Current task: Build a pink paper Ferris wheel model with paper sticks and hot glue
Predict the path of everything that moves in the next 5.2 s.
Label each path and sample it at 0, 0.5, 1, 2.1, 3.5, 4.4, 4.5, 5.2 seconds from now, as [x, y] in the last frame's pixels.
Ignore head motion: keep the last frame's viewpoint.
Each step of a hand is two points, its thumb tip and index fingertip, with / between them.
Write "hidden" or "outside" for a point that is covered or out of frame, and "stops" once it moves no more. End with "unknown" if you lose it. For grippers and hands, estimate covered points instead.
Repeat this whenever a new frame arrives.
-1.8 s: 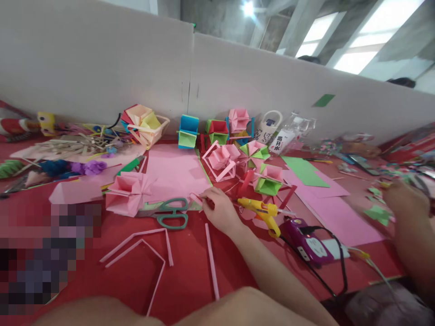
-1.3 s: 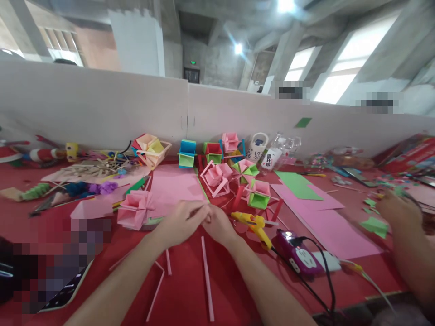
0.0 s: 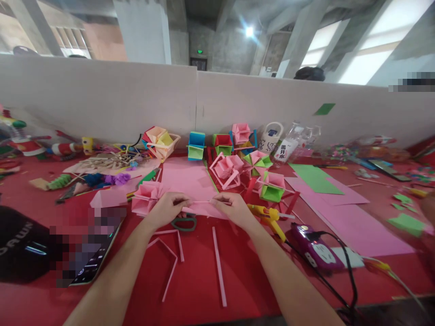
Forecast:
pink paper strip with rolled edge: [202, 208] [204, 211] [202, 210] [200, 213] [209, 231] [211, 228] stops
left hand: [192, 203]/[191, 208] [195, 206]/[189, 215] [191, 205]/[184, 216] [187, 208]/[191, 212] [197, 225]/[199, 227] [194, 223]/[195, 227] [195, 223]/[196, 226] [197, 222]/[198, 219]
right hand: [210, 201]/[210, 205] [210, 201]/[212, 209] [211, 201]/[212, 206] [207, 204]/[209, 207] [220, 221]/[226, 231] [222, 220]/[229, 231] [222, 222]/[230, 233] [224, 223]/[225, 226]

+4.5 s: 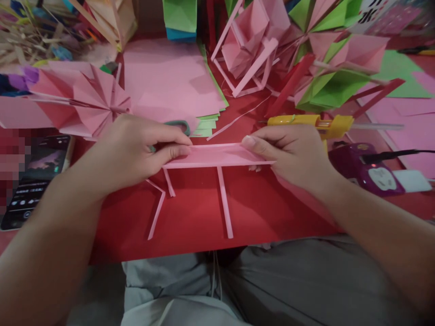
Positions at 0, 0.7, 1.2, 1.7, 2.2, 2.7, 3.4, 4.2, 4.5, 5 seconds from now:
pink paper strip with rolled edge: [217, 155] [217, 153] [216, 158] [220, 172] [217, 168] [217, 175] [216, 171] stops
left hand: [187, 147]/[191, 152] [191, 146]/[192, 141] [193, 151]/[193, 148] [218, 162]/[216, 165] [214, 160]/[215, 160] [212, 165]/[215, 166] [210, 161]/[214, 162] [211, 158]/[213, 163] [208, 157]/[209, 164] [211, 159]/[213, 165]
right hand: [239, 142]/[249, 159] [244, 144]/[243, 149] [243, 151]/[239, 152] [230, 164]/[223, 173] [228, 159]/[222, 161] [221, 166]/[218, 166] [224, 163]/[219, 162] [231, 158]/[223, 164] [227, 159]/[223, 166] [229, 158]/[223, 163]

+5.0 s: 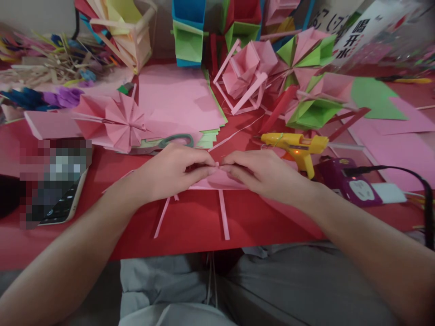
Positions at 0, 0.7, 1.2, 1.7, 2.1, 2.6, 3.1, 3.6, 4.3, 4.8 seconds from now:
left hand: [212, 169]/[213, 174] [211, 169]/[214, 176] [205, 169]/[210, 176] [216, 172]/[215, 178] [217, 171]/[220, 175] [218, 170]/[223, 173] [223, 168]/[221, 173] [219, 172]/[218, 178] [219, 170]/[226, 173] [219, 168]/[226, 171]
right hand: [226, 168]/[221, 172] [234, 171]/[226, 173] [236, 171]/[228, 172] [231, 172]/[226, 174] [229, 172]/[222, 172] [230, 170]/[224, 171] [233, 170]/[227, 176] [232, 174]/[224, 178] [229, 173]/[227, 175] [233, 170]/[225, 172]

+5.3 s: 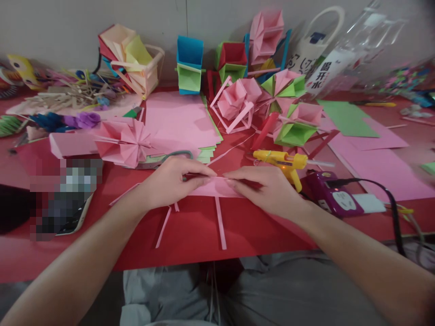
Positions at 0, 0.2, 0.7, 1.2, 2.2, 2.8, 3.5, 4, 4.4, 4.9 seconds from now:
left hand: [209, 179]/[218, 179] [207, 177]/[212, 175] [201, 173]/[205, 173] [199, 178]/[207, 176] [210, 184]/[216, 185] [212, 183]/[219, 183] [213, 181]/[217, 180] [209, 182]/[215, 184] [213, 180]/[217, 182] [213, 185]/[219, 185]
right hand: [231, 182]/[222, 181] [234, 180]/[224, 178] [241, 177]/[230, 177] [233, 179]/[231, 181] [228, 186]/[225, 189] [225, 186]/[221, 189] [225, 186]/[221, 188] [224, 187]/[222, 189] [223, 185]/[222, 188] [220, 188]/[220, 189]

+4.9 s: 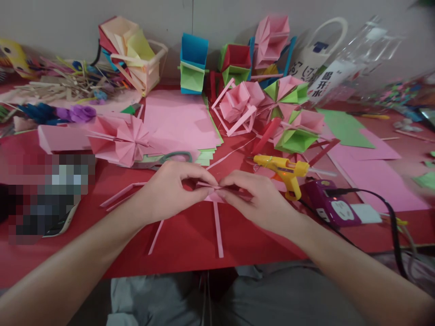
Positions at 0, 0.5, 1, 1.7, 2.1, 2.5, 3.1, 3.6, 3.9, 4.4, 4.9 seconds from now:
pink paper strip with rolled edge: [215, 193] [215, 190] [217, 186] [216, 187] [216, 185] [213, 184] [217, 172] [210, 164] [218, 164] [232, 180] [228, 187]
left hand: [212, 189]/[219, 190] [217, 189]/[221, 189] [220, 186]/[222, 187] [216, 186]/[222, 186] [215, 183]/[216, 183] [213, 183]/[216, 182] [220, 172]/[214, 169] [193, 143]/[188, 135] [194, 150]/[188, 145] [216, 205]/[217, 200] [227, 192]/[222, 202]
right hand: [220, 193]/[219, 194] [218, 193]/[218, 196] [221, 188]/[220, 191] [217, 191]/[220, 193] [217, 188]/[216, 194] [216, 190]/[215, 193] [219, 183]/[220, 187] [232, 184]/[225, 173] [237, 176]/[232, 170] [241, 165]/[240, 172] [230, 177]/[237, 183]

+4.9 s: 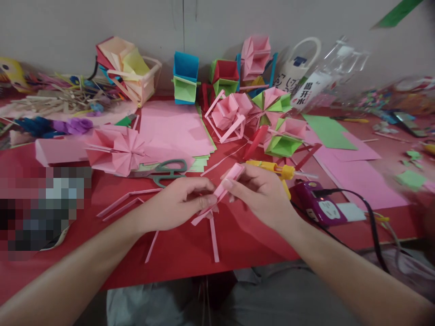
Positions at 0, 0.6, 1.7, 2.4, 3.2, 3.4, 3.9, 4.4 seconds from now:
pink paper strip with rolled edge: [220, 192] [222, 184] [228, 203] [222, 190] [223, 191] [223, 191] [226, 201] [225, 202]
left hand: [218, 197]/[215, 206] [220, 187]/[211, 198] [225, 194]/[226, 203] [201, 179]/[199, 185] [198, 185]/[203, 185] [197, 186]/[201, 186] [204, 193]/[209, 193] [207, 188]/[205, 195]
right hand: [219, 183]/[228, 188] [217, 184]/[237, 191] [234, 191]/[233, 196] [246, 182]/[247, 189] [250, 184]/[248, 185] [250, 183]/[248, 184] [238, 196]/[234, 194] [238, 196]/[238, 206]

